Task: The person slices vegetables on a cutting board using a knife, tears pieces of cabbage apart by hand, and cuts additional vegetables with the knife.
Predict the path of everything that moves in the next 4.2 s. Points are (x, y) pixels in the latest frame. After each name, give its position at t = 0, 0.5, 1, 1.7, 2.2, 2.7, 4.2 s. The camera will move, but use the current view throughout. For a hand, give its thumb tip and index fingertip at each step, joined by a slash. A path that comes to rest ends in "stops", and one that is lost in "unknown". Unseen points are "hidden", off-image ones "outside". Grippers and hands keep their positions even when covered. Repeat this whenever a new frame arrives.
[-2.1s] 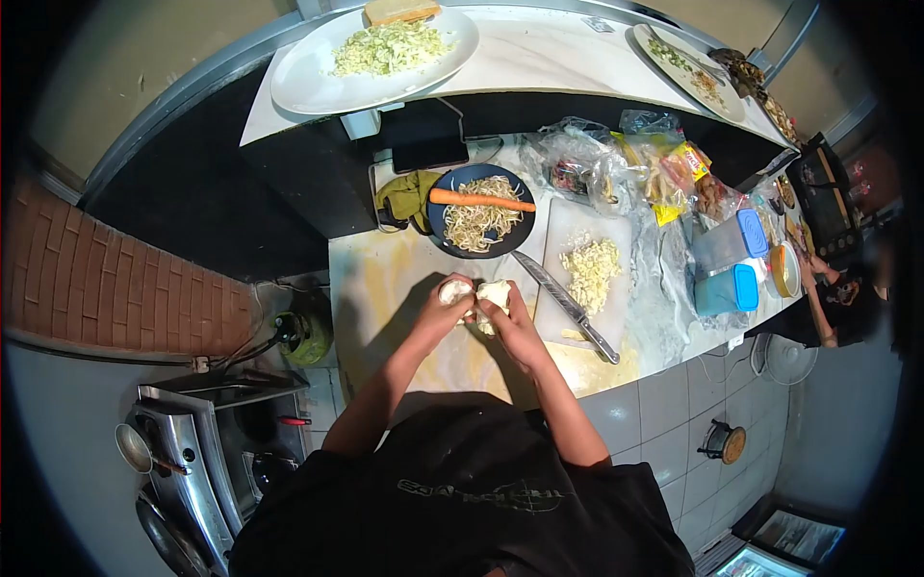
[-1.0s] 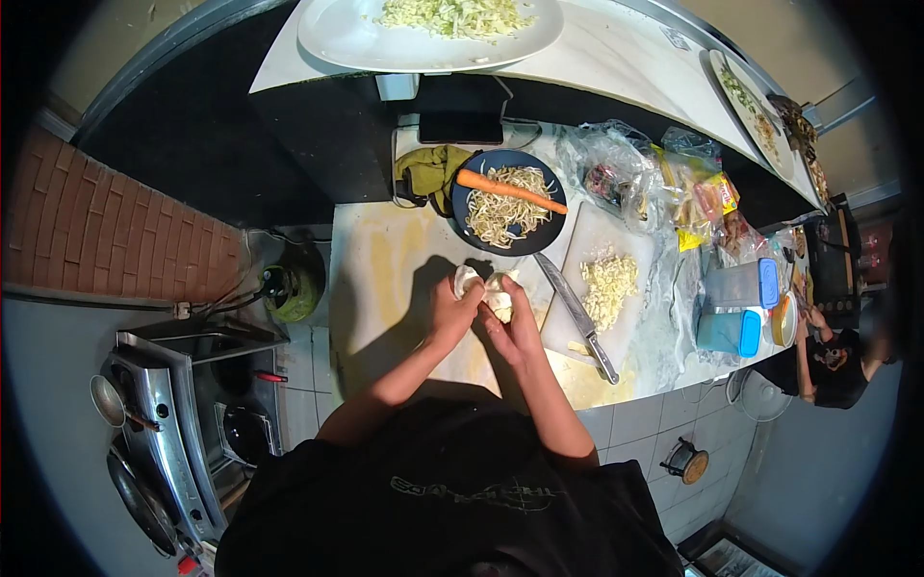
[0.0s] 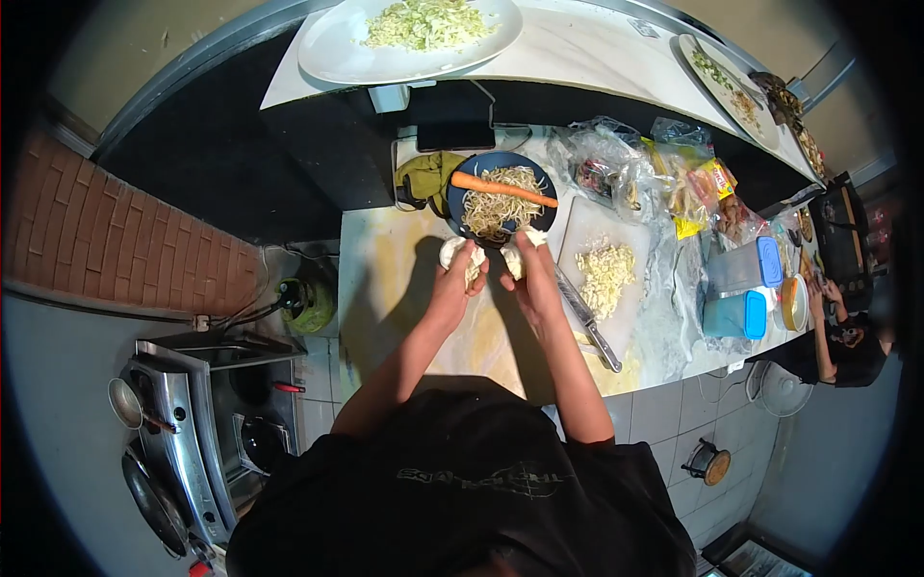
large kitchen knife: (585, 313) (585, 313) (585, 313) (585, 313) (585, 313) (579, 307) (579, 342)
pale cabbage core chunk: (521, 250) (505, 211) (509, 223) stops
bunch of white cabbage leaves: (462, 258) (434, 265) (485, 287) (513, 296) (522, 306) (547, 307) (551, 303)
left hand: (466, 236)/(476, 245) (400, 234)/(447, 240) (465, 269)/(496, 250) (495, 283)/(513, 290) (517, 307)/(515, 298) (548, 308)/(546, 290) (554, 311)/(556, 305)
right hand: (522, 228)/(515, 231) (498, 237)/(513, 195) (503, 300)/(495, 284) (531, 299)/(536, 292) (534, 315)/(542, 291) (598, 349)/(606, 334) (582, 390)/(585, 390)

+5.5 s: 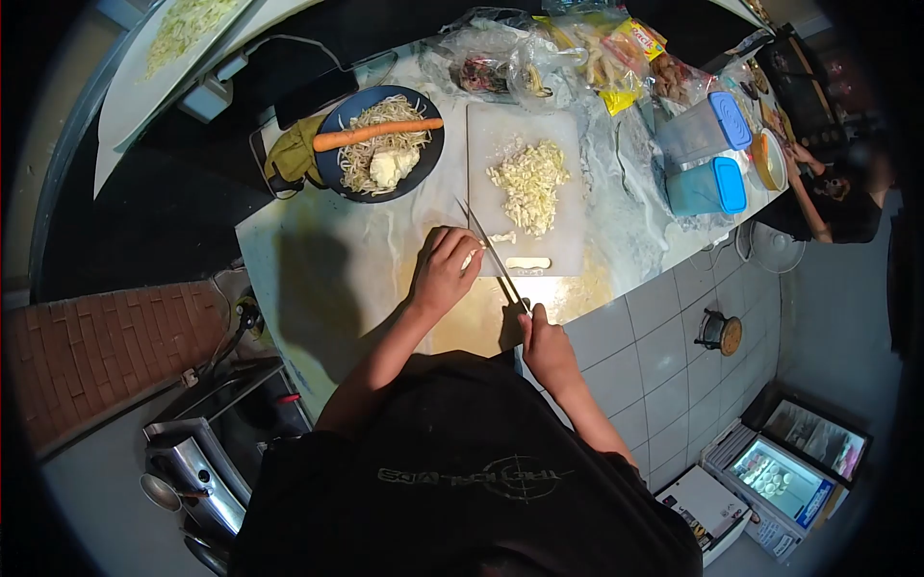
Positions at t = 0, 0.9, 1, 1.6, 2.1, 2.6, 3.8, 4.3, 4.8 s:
large kitchen knife: (502, 271) (535, 287) (533, 291) (560, 234) (463, 304) (484, 275) (505, 262) (509, 276) (514, 281)
white plastic cutting board: (524, 190) (524, 190) (524, 190) (525, 197) (512, 226) stops
bunch of white cabbage leaves: (465, 255) (475, 239) (468, 240) (455, 239) (397, 221) stops
small white cabbage piece: hidden hidden hidden hidden (438, 230) (447, 264) (452, 262) (465, 254) (462, 245)
pile of chopped cabbage: (530, 183) (530, 183) (530, 183) (529, 188) (517, 225) (521, 226) (530, 223) stops
left hand: (477, 250)/(474, 247) (479, 246)/(495, 233) (471, 248)/(488, 235) (474, 257)/(475, 242) (426, 235)/(432, 225) (440, 266)/(442, 256) (447, 265)/(450, 259) (464, 251)/(464, 240) (463, 247)/(463, 239)
right hand: (521, 315)/(534, 317) (542, 329)/(545, 339) (540, 332)/(545, 341) (557, 280)/(573, 262) (490, 332)/(499, 316) (499, 323)/(508, 328) (514, 297)/(518, 309) (521, 315)/(524, 327) (525, 320)/(529, 330)

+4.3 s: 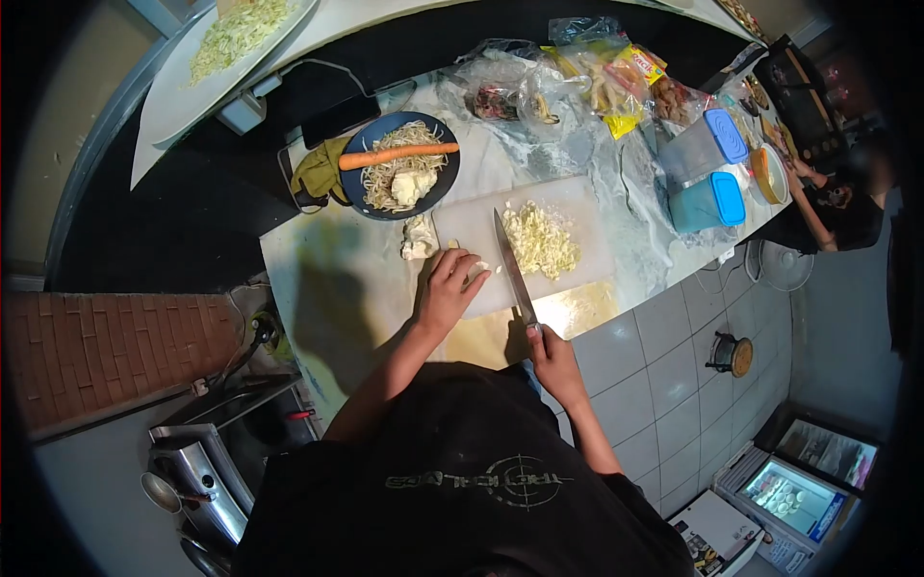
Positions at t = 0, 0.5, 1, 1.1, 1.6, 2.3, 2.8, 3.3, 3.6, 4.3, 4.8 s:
large kitchen knife: (518, 286) (524, 292) (511, 301) (510, 303) (517, 295) (513, 297) (511, 294) (509, 302) (512, 304) (507, 308) (504, 306)
right hand: (530, 326)/(534, 339) (534, 332)/(538, 342) (526, 340)/(530, 351) (526, 339)/(530, 351) (531, 335)/(534, 344) (527, 336)/(531, 348) (529, 333)/(533, 348) (526, 339)/(530, 353) (529, 340)/(533, 356) (521, 349)/(532, 359) (517, 344)/(529, 350)

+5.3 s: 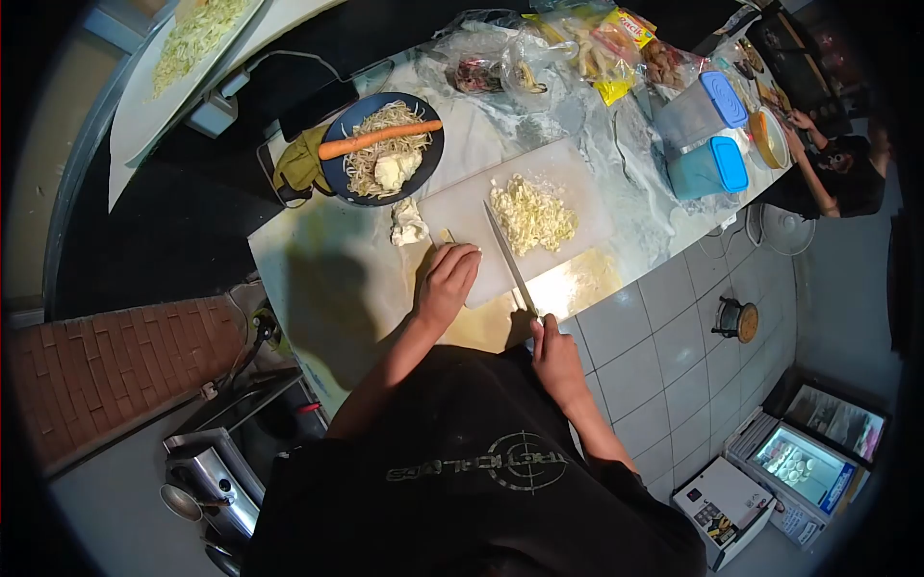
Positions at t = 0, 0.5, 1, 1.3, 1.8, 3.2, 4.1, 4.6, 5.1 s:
large kitchen knife: (518, 278) (500, 289) (498, 287) (501, 285) (514, 285) (514, 291) (591, 268) (624, 266) (612, 263)
left hand: (475, 257)/(477, 251) (473, 252)/(463, 241) (473, 252)/(464, 246) (473, 252)/(470, 247) (477, 250)/(475, 244) (472, 250)/(470, 234) (303, 122)/(300, 115) (319, 120)/(301, 121) (316, 115)/(300, 118)
right hand: (533, 322)/(544, 328) (516, 330)/(527, 337) (511, 327)/(523, 333) (518, 324)/(530, 327) (528, 327)/(538, 335) (528, 330)/(539, 338) (591, 314)/(586, 323) (619, 309)/(606, 326) (609, 304)/(600, 319)

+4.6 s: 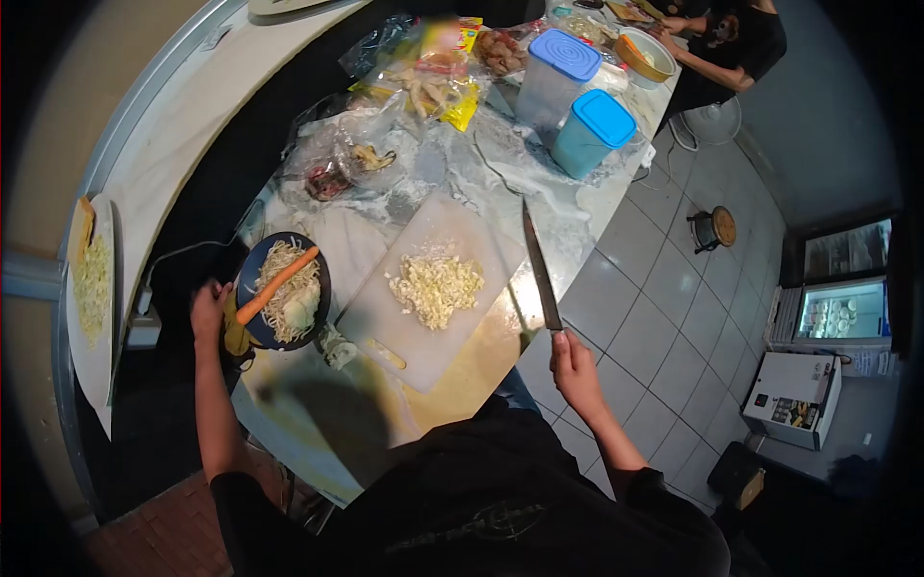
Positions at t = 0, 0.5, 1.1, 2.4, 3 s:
large kitchen knife: (544, 286) (529, 291) (470, 347) (452, 367) (453, 376)
bunch of white cabbage leaves: (336, 348) (336, 348) (336, 348) (372, 352) (372, 345)
left hand: (230, 283)/(216, 290) (221, 286)/(211, 294) (361, 364)/(347, 345) (379, 350)/(360, 338) (363, 346)/(355, 335)
right hand: (557, 331)/(555, 349) (542, 334)/(544, 348) (498, 382)/(507, 394) (482, 392)/(492, 398) (484, 398)/(494, 399)

